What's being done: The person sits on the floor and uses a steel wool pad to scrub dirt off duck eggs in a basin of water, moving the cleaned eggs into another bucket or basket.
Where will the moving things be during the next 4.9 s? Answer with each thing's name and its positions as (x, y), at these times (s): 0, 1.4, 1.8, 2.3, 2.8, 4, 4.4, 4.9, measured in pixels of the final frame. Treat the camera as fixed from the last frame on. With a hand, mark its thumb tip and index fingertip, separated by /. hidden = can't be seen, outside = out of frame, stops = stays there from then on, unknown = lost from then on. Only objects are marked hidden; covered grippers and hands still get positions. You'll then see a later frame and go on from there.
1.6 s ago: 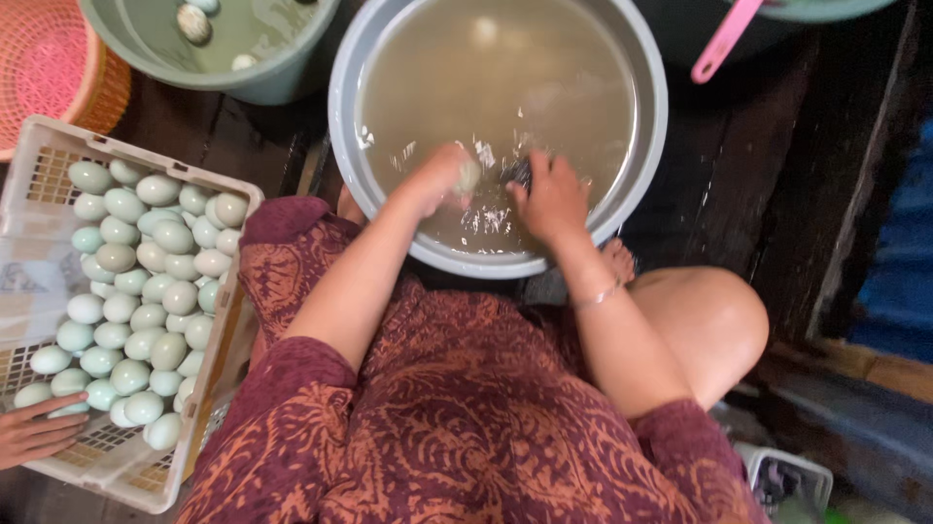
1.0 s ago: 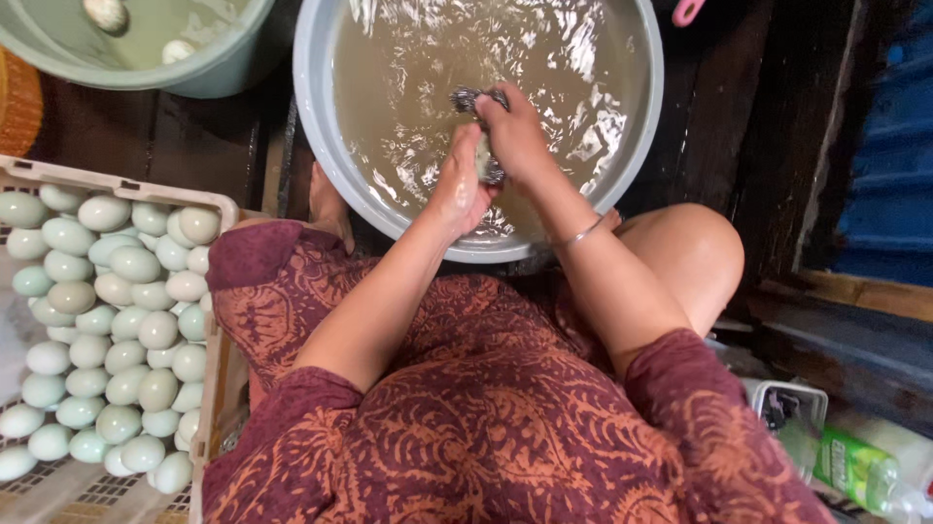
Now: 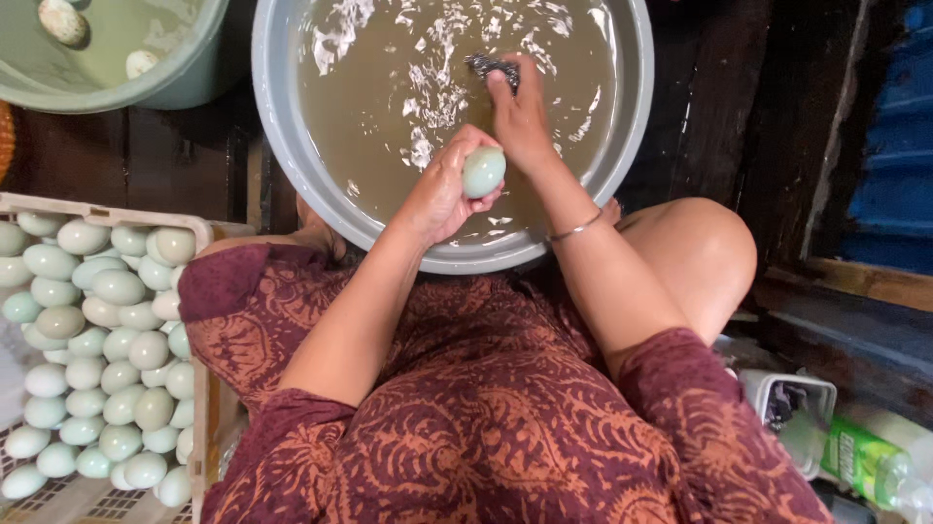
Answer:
steel wool pad: (494, 70) (460, 119) (493, 114) (446, 134) (470, 103) (449, 133) (472, 99) (484, 84)
pale blue duck egg: (483, 172) (455, 159) (451, 150) (461, 160) (471, 170) hidden (467, 167) (470, 175)
left hand: (479, 139)/(492, 152) (451, 131)/(478, 136) (439, 113)/(457, 129) (446, 162)/(444, 167) (465, 139)/(477, 147) (432, 142)/(463, 151) (456, 136)/(466, 145) (458, 135)/(486, 158)
right hand: (498, 72)/(497, 60) (473, 131)/(475, 108) (492, 120)/(488, 97) (452, 149)/(456, 119) (481, 111)/(473, 96) (462, 144)/(461, 121) (483, 106)/(472, 91) (490, 87)/(493, 64)

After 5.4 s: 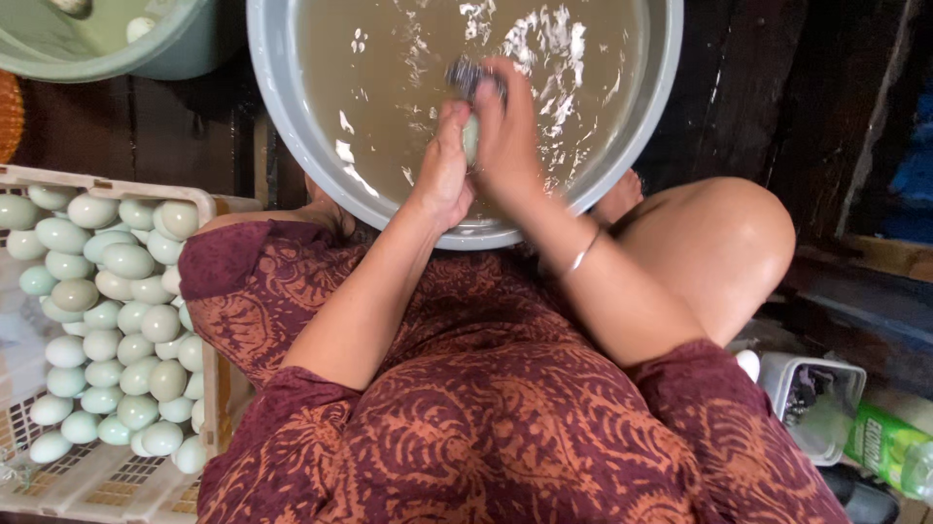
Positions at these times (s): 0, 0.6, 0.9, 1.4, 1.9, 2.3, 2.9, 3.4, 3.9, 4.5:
steel wool pad: (472, 77) (474, 72) (477, 78) (499, 58) (467, 78) (462, 80) (452, 105) (467, 81) (517, 78) (449, 104)
pale blue duck egg: (469, 138) (472, 144) (473, 149) (454, 118) (469, 142) (477, 147) (469, 143) (462, 139) (452, 120) hidden
left hand: (466, 108)/(480, 105) (468, 106)/(473, 125) (473, 107)/(474, 126) (438, 79)/(446, 97) (460, 110)/(464, 112) (464, 110)/(468, 124) (435, 114)/(458, 121) (460, 108)/(465, 111) (421, 74)/(465, 91) (430, 114)/(435, 144)
right hand: (487, 85)/(481, 64) (490, 82)/(479, 61) (494, 87)/(483, 67) (515, 70)/(508, 47) (484, 82)/(472, 65) (476, 77)/(459, 67) (460, 116)/(461, 82) (479, 89)/(477, 68) (519, 97)/(518, 53) (456, 119)/(457, 82)

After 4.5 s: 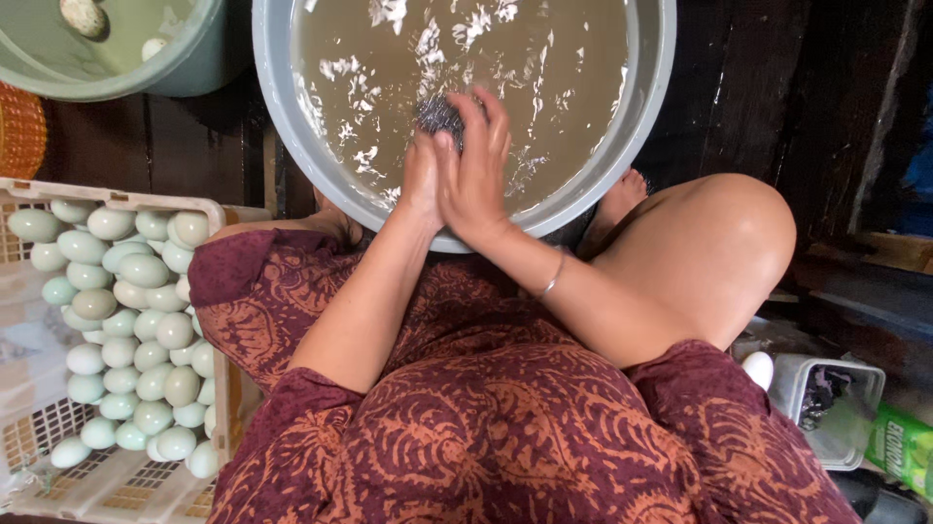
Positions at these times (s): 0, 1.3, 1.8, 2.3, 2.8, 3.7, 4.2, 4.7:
steel wool pad: (442, 119) (445, 108) (462, 98) (490, 61) (453, 112) (484, 87) (490, 104) (501, 109)
pale blue duck egg: hidden (446, 146) (471, 162) (452, 143) (447, 151) (450, 140) (364, 67) (68, 377)
left hand: (426, 129)/(431, 157) (424, 124)/(413, 109) (454, 131)/(464, 144) (437, 105)/(443, 114) (437, 112)/(467, 110) (454, 110)/(452, 114) (379, 95)/(366, 58) (88, 370)/(48, 387)
right hand: (449, 133)/(450, 98) (462, 108)/(458, 92) (474, 103)/(459, 87) (489, 80)/(505, 22) (444, 107)/(443, 95) (486, 113)/(491, 59) (496, 128)/(483, 79) (497, 124)/(499, 99)

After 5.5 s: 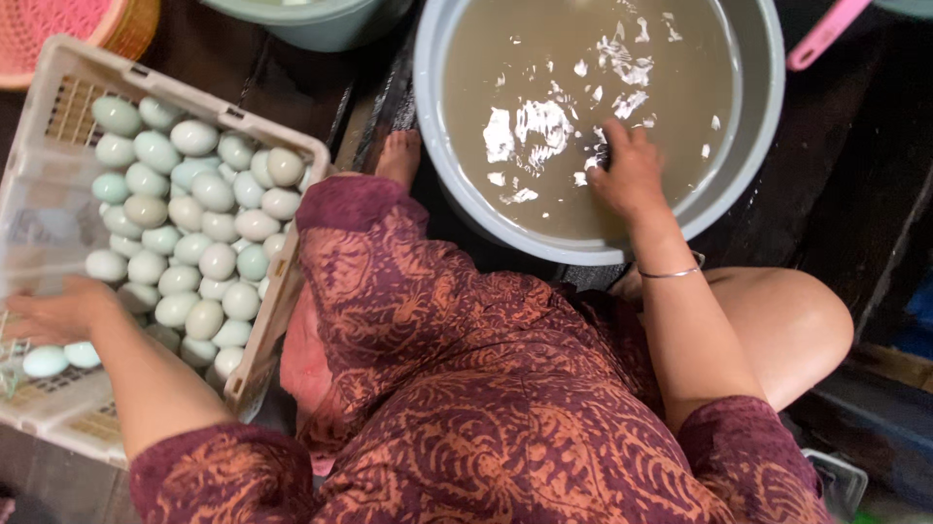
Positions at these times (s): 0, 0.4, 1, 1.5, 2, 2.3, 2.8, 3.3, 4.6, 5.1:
steel wool pad: (604, 153) (586, 158) (576, 176) (576, 178) (574, 179) (568, 176) (558, 161) (562, 158) (574, 166) (575, 173)
dirty whitish duck egg: outside outside outside outside outside outside outside outside outside (336, 19)
dirty pale blue duck egg: hidden hidden (285, 16) (285, 16) (285, 16) (285, 16) hidden hidden (312, 21) (318, 18)
right hand: (598, 171)/(601, 125) (582, 180)/(588, 128) (566, 187)/(571, 152) (563, 187)/(568, 157) (559, 189)/(568, 160) (556, 186)/(563, 157) (551, 175)/(561, 138) (556, 173)/(564, 138) (566, 177)/(571, 148) (564, 181)/(577, 152)

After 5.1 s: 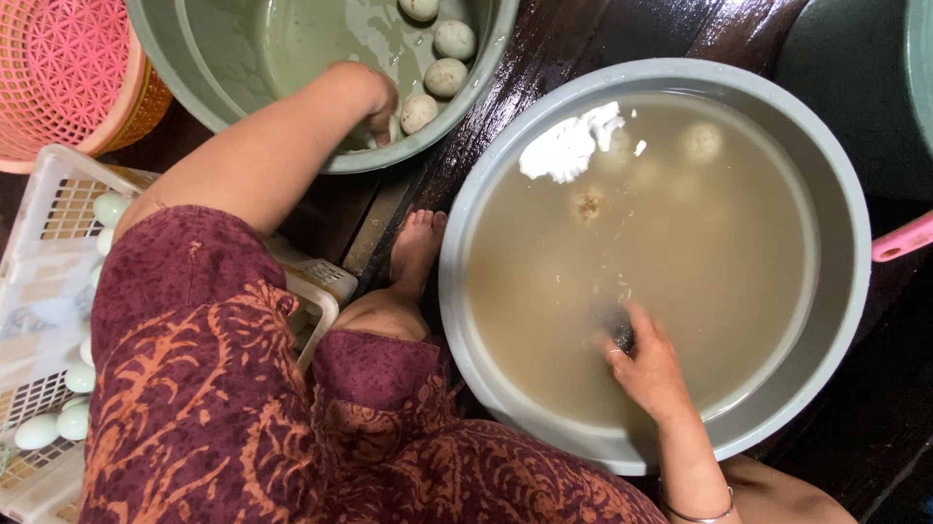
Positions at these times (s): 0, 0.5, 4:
dirty whitish duck egg: (382, 131) hidden (710, 147)
dirty pale blue duck egg: (363, 112) (370, 114) (667, 135)
left hand: (386, 152)/(377, 115) (416, 88)/(384, 100) outside

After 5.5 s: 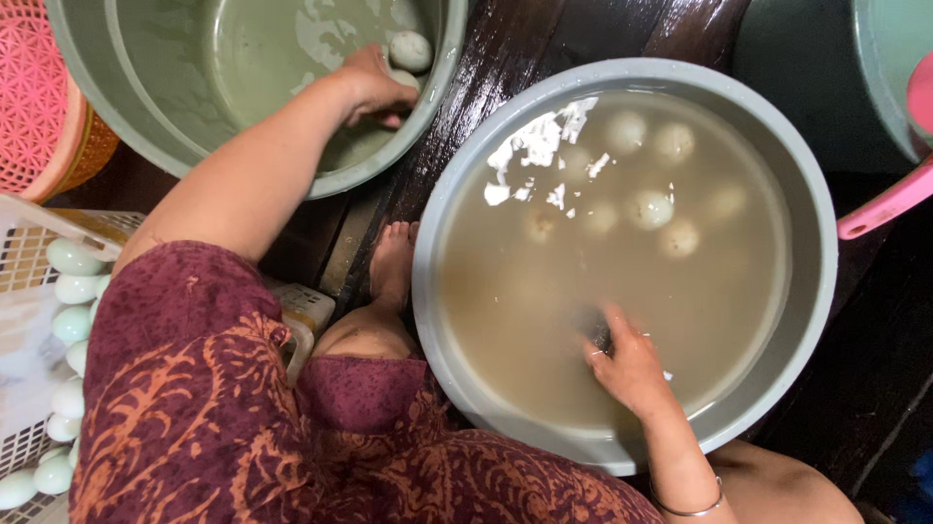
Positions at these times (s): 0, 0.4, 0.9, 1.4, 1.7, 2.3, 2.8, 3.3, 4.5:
steel wool pad: (596, 333) (597, 336) (597, 338) (596, 341) (597, 342) (584, 371) (532, 460) (535, 391) (565, 286)
dirty pale green duck egg: (399, 82) (375, 49) hidden hidden hidden hidden hidden hidden hidden
left hand: (418, 103)/(397, 65) (369, 70)/(388, 39) (433, 47)/(406, 29) (422, 79)/(419, 34) (418, 72)/(420, 31) unknown
right hand: (585, 345)/(596, 302) (580, 342)/(592, 304) (579, 344)/(593, 297) (578, 347)/(590, 302) (580, 347)/(593, 313) (563, 380)/(576, 352) (512, 476)/(518, 432) (533, 412)/(530, 370) (565, 312)/(576, 275)

